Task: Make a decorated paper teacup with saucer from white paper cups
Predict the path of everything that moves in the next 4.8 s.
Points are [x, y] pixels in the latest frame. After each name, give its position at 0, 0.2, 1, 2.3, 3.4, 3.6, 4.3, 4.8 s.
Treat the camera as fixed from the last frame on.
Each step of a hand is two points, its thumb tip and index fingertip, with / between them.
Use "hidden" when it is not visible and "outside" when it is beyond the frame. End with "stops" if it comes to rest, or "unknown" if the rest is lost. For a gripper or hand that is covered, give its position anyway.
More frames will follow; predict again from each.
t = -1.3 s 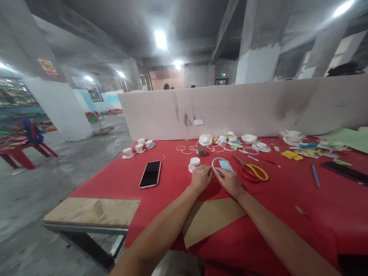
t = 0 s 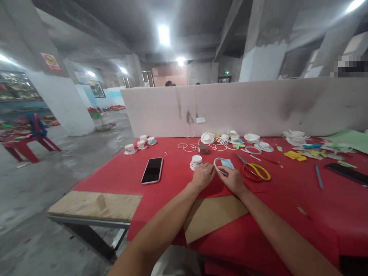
white tape roll: [221, 166] [222, 165] [222, 165] [222, 166] [220, 166] [221, 166] [234, 170] [234, 170]
left hand: [214, 169]/[213, 169] [214, 170]/[214, 169] [216, 168]/[218, 161] [216, 167]/[218, 162] [212, 165]/[213, 166] stops
right hand: [219, 171]/[215, 168] [219, 171]/[215, 168] [223, 165]/[222, 169] [222, 167]/[221, 169] [219, 169]/[218, 170] [221, 169]/[219, 170] [234, 166]/[233, 169] [233, 166]/[233, 170]

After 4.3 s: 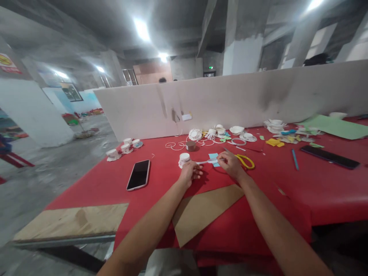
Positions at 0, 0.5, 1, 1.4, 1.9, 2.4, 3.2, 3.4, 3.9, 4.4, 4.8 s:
scissors with yellow and red handles: [244, 161] [244, 161] [244, 161] [244, 161] [236, 159] [234, 169] [231, 203] [231, 199] [225, 192] [219, 189] [219, 187]
left hand: [198, 165]/[198, 164] [197, 164]/[198, 162] [197, 163]/[197, 164] [200, 167]/[198, 166] [200, 171]/[199, 169] [202, 174]/[201, 171] [199, 169]/[199, 168] [198, 168]/[199, 167] stops
right hand: [220, 160]/[219, 163] [219, 160]/[219, 164] [219, 160]/[220, 164] [225, 159]/[224, 160] [238, 166]/[238, 163] unknown

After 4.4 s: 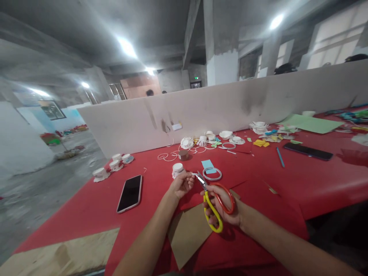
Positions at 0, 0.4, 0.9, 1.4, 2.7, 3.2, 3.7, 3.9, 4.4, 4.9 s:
white tape roll: [212, 174] [210, 171] [211, 171] [211, 172] [210, 176] [208, 176] [211, 154] [206, 153] stops
scissors with yellow and red handles: [213, 198] [212, 196] [211, 194] [210, 193] [224, 155] [227, 162] stops
short white tape strip: hidden hidden [193, 173] [192, 172] [188, 167] [190, 167] [192, 168] [191, 168] [195, 173] [201, 169]
right hand: [207, 187]/[202, 195] [207, 186]/[202, 193] [206, 185]/[202, 190] [205, 183]/[203, 190] [225, 160]/[225, 156] [205, 175]/[212, 176] [211, 159]/[212, 160] [208, 155]/[206, 154] [196, 167]/[198, 170] [203, 166]/[205, 168]

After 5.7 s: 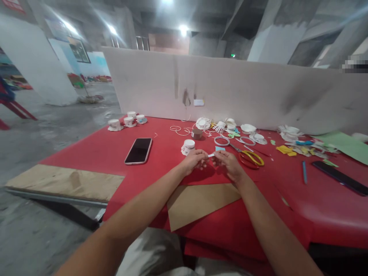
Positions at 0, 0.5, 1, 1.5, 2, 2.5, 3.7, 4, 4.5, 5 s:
small red paper strip: hidden hidden hidden [203, 155] [204, 149] [206, 150] [207, 152] [207, 152] [209, 153] [210, 154]
left hand: [208, 158]/[207, 157] [207, 152]/[207, 152] [205, 156]/[200, 155] [202, 156]/[201, 158] [203, 151]/[201, 151] [205, 152]/[201, 153] [206, 155]/[204, 156] [207, 154]/[204, 154] [209, 156]/[207, 156] [211, 155]/[208, 156]
right hand: [214, 153]/[214, 157] [216, 155]/[217, 155] [220, 151]/[221, 152] [216, 154]/[217, 153] [217, 155]/[216, 153] [218, 155]/[216, 155] [213, 156]/[214, 154] [213, 156]/[214, 152] [213, 155]/[216, 155] [213, 153]/[216, 155]

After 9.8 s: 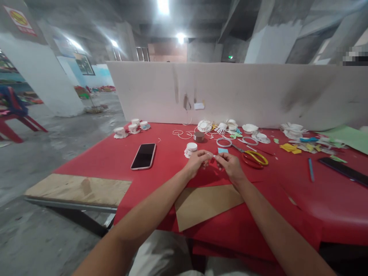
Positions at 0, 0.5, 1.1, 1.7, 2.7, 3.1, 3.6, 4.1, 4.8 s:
left hand: [213, 154]/[212, 158] [207, 157]/[212, 157] [214, 159]/[213, 156] [213, 158]/[211, 159] [214, 158]/[213, 158] [211, 159]/[209, 161] [210, 161]/[210, 163] stops

